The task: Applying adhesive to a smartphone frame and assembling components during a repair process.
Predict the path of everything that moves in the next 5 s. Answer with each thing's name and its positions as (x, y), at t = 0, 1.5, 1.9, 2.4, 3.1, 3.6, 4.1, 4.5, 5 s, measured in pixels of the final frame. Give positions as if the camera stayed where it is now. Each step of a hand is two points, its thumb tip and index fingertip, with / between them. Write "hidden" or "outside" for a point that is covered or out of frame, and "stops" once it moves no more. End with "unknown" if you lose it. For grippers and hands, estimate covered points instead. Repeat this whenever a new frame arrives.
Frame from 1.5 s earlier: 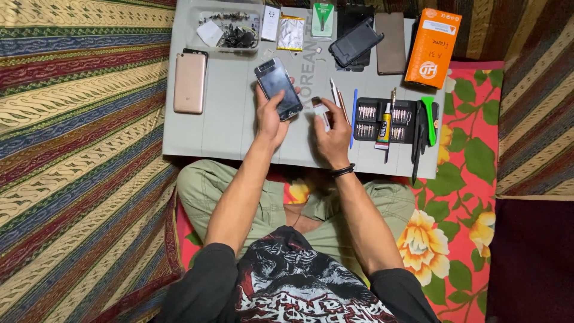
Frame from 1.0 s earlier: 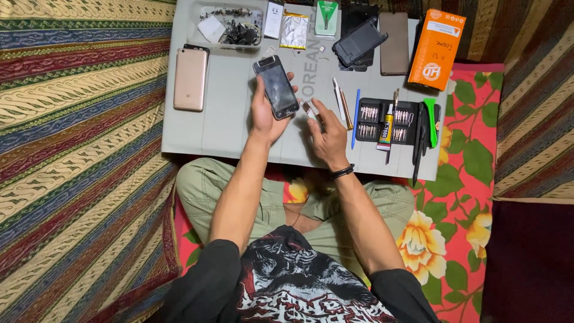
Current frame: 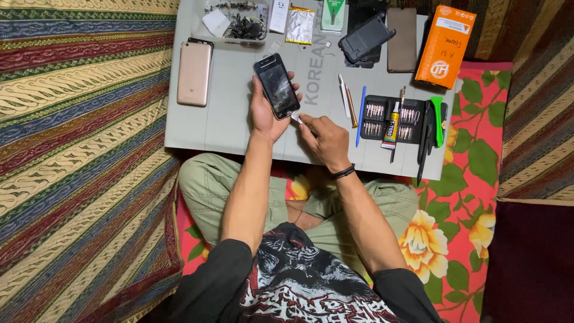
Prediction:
flat metal pry tool with white label: (301, 123) (300, 119) (300, 120) (300, 120) (320, 116) (323, 121) (315, 121) (315, 120) (320, 121)
right hand: (301, 125)/(301, 119) (299, 123)/(300, 117) (298, 124)/(301, 118) (297, 124)/(300, 116) (315, 121)/(320, 112) (317, 111)/(319, 115) (311, 113)/(312, 116) (310, 113)/(311, 116) (319, 112)/(315, 113)

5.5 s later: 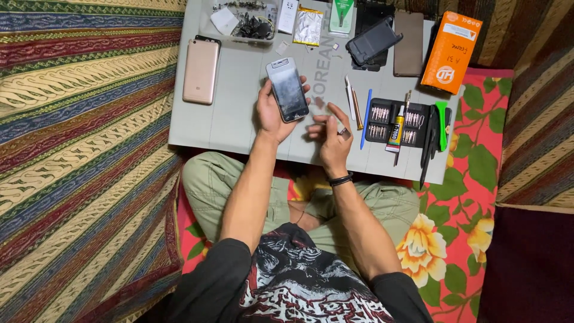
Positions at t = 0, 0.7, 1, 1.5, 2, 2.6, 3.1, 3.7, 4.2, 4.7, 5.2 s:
black smartphone with cracked screen: (288, 90) (300, 86) (316, 101) (319, 127) (314, 103) (313, 102) (313, 102) (312, 102) (311, 103) (305, 99) (304, 98)
flat metal pry tool with white label: (333, 119) (342, 101) (364, 92) (354, 84) (356, 110) (351, 111) (350, 111) (346, 110) (350, 108) (343, 113) (340, 113)
left hand: (266, 79)/(291, 74) (271, 74)/(288, 59) (287, 73)/(296, 70) (322, 118)/(326, 116) (311, 95)/(310, 83) (317, 94)/(312, 80) (316, 94)/(311, 81) (315, 94)/(310, 80) (315, 95)/(311, 80) (305, 88)/(303, 77) (303, 86)/(301, 75)
right hand: (333, 116)/(330, 105) (325, 102)/(341, 86) (349, 94)/(362, 74) (339, 93)/(346, 70) (350, 105)/(354, 96) (346, 104)/(344, 100) (343, 103)/(341, 104) (340, 102)/(337, 103) (342, 102)/(339, 99) (328, 110)/(326, 109) (327, 113)/(327, 108)

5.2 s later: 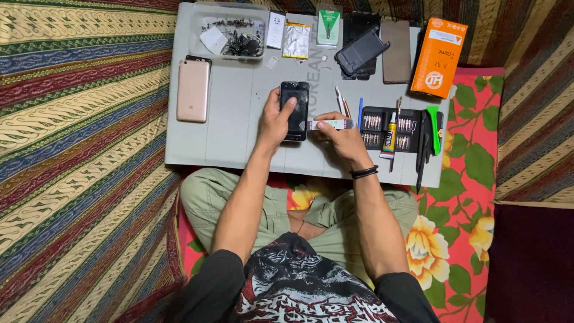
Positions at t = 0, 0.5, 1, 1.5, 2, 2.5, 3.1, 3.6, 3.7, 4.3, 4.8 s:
left hand: (291, 100)/(289, 89) (289, 100)/(286, 87) (292, 102)/(289, 87) (293, 102)/(289, 87) (296, 103)/(291, 87) (300, 105)/(295, 88) (301, 107)/(297, 90) (294, 102)/(289, 85) (296, 103)/(290, 86) (294, 101)/(288, 85) (292, 100)/(286, 84)

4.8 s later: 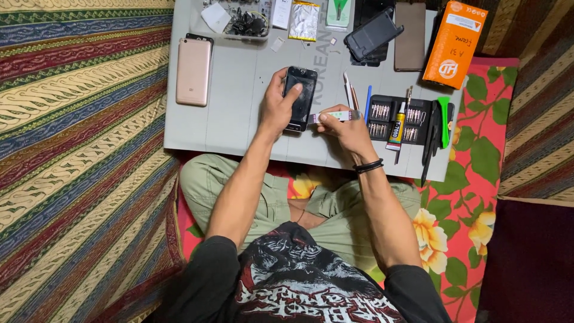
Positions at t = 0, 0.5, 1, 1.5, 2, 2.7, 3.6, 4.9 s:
flat metal pry tool with white label: (334, 117) (336, 115) (338, 112) (337, 112) (331, 113) (331, 113) (334, 110) (340, 106)
left hand: (297, 87)/(291, 71) (298, 88)/(292, 71) (296, 83)/(287, 67) (299, 87)/(293, 69) (307, 95)/(301, 75) (305, 95)/(301, 74) (297, 86)/(289, 67) (299, 88)/(291, 70)

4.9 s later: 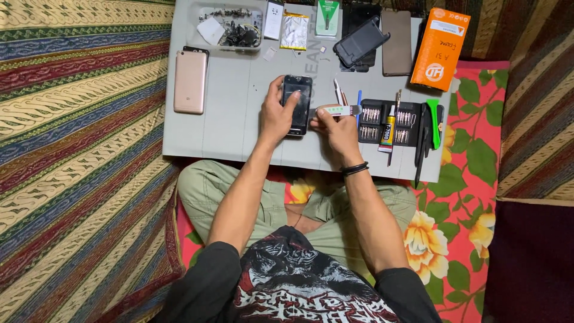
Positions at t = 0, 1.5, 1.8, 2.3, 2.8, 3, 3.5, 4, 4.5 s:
flat metal pry tool with white label: (335, 110) (337, 110) (338, 111) (341, 116) (337, 115) (336, 112) (328, 120) (328, 117) (339, 105)
left hand: (295, 95)/(286, 78) (300, 100)/(288, 77) (300, 101)/(289, 74) (303, 103)/(291, 77) (306, 104)/(294, 83) (305, 104)/(294, 85) (302, 101)/(296, 86) (301, 101)/(295, 86) (296, 100)/(293, 86)
right hand: (320, 111)/(319, 113) (322, 107)/(322, 108) (324, 108)/(325, 103) (331, 109)/(332, 104) (324, 104)/(324, 103) (323, 104)/(324, 101) (319, 106)/(319, 104) (318, 104)/(317, 102) (325, 102)/(325, 97)

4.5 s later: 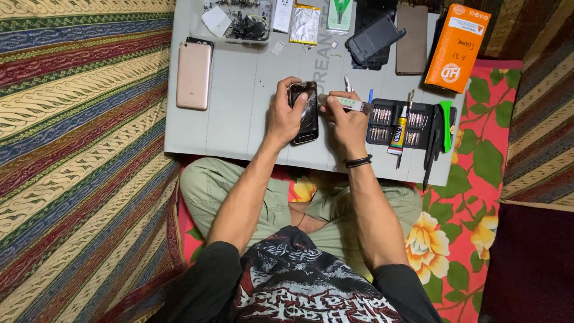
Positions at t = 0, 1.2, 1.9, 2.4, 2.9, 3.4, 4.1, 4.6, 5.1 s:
black smartphone with cracked screen: (303, 112) (305, 125) (302, 128) (303, 128) (303, 128) (303, 128) (301, 130) stops
left hand: (302, 96)/(300, 82) (318, 115)/(315, 100) (317, 119)/(315, 108) (315, 120)/(316, 109) (314, 121)/(316, 110) (316, 120)/(317, 109) (314, 128)/(316, 110) (315, 119)/(315, 112) (306, 116)/(314, 112)
right hand: (331, 99)/(332, 94) (339, 99)/(339, 91) (329, 104)/(327, 104) (330, 102)/(329, 111) (326, 100)/(327, 108) (330, 100)/(329, 107) (330, 101)/(329, 104) (327, 103)/(326, 105) (326, 105)/(326, 108)

